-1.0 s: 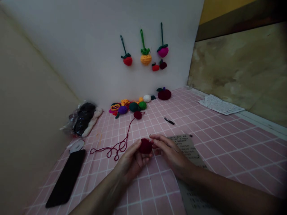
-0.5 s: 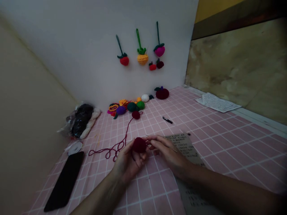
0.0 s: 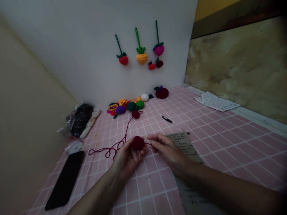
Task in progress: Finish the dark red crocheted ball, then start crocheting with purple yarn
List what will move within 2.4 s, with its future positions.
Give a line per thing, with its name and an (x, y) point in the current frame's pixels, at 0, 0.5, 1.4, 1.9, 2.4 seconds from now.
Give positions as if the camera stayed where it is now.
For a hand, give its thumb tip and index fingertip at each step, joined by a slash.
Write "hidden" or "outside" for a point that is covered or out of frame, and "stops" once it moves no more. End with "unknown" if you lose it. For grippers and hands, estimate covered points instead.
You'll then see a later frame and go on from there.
dark red crocheted ball: (138, 143) (139, 144) (139, 143) (141, 133) (140, 136)
left hand: (135, 139)/(141, 138) (136, 140)/(144, 140) (137, 138)/(139, 138) (145, 136)/(144, 129) (145, 141)/(144, 130)
right hand: (150, 141)/(148, 140) (153, 139)/(150, 137) (154, 139)/(152, 133) stops

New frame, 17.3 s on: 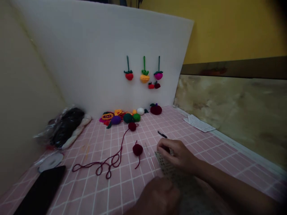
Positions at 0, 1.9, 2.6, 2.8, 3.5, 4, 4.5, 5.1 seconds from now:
dark green yarn ball: (128, 118) (128, 118) (128, 118) (127, 119) (124, 113) (135, 116) (150, 153) (161, 143)
left hand: (175, 198)/(175, 204) (159, 174)/(157, 177) (160, 175)/(158, 178) (160, 175)/(157, 178) (162, 177)/(160, 178) (163, 177)/(162, 178) (162, 164)/(154, 147) (158, 159)/(154, 165)

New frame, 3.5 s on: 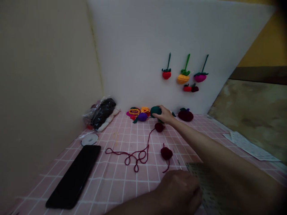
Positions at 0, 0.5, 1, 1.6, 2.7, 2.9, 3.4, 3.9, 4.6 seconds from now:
dark green yarn ball: (156, 112) (181, 117) (195, 163) (211, 156) (210, 159) (216, 152) (214, 149) (207, 182) (197, 170)
left hand: (200, 194)/(196, 195) (203, 195)/(200, 196) (211, 181)/(192, 157) (204, 173)/(192, 178) (208, 178)/(207, 187) (207, 195)/(203, 196) (196, 170)/(195, 176) (184, 152)/(183, 159) outside
right hand: (155, 111)/(155, 108) (185, 109)/(176, 112) (198, 164)/(189, 148) (216, 151)/(204, 152) (212, 155)/(199, 152) (217, 147)/(205, 149) (216, 143)/(206, 145) (210, 185)/(187, 167) (193, 180)/(185, 164)

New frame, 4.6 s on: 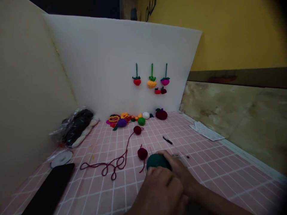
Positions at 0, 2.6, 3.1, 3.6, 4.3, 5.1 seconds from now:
dark green yarn ball: (158, 163) (168, 149) (174, 122) (163, 165) (142, 134) (132, 119)
left hand: (183, 195)/(178, 196) (76, 117)/(75, 132) (156, 184)/(151, 188) (131, 141)/(131, 148) (144, 160)/(148, 156) (144, 162)/(147, 163)
right hand: (159, 172)/(153, 160) (161, 147)/(162, 145) (175, 114)/(163, 117) (156, 150)/(153, 155) unknown

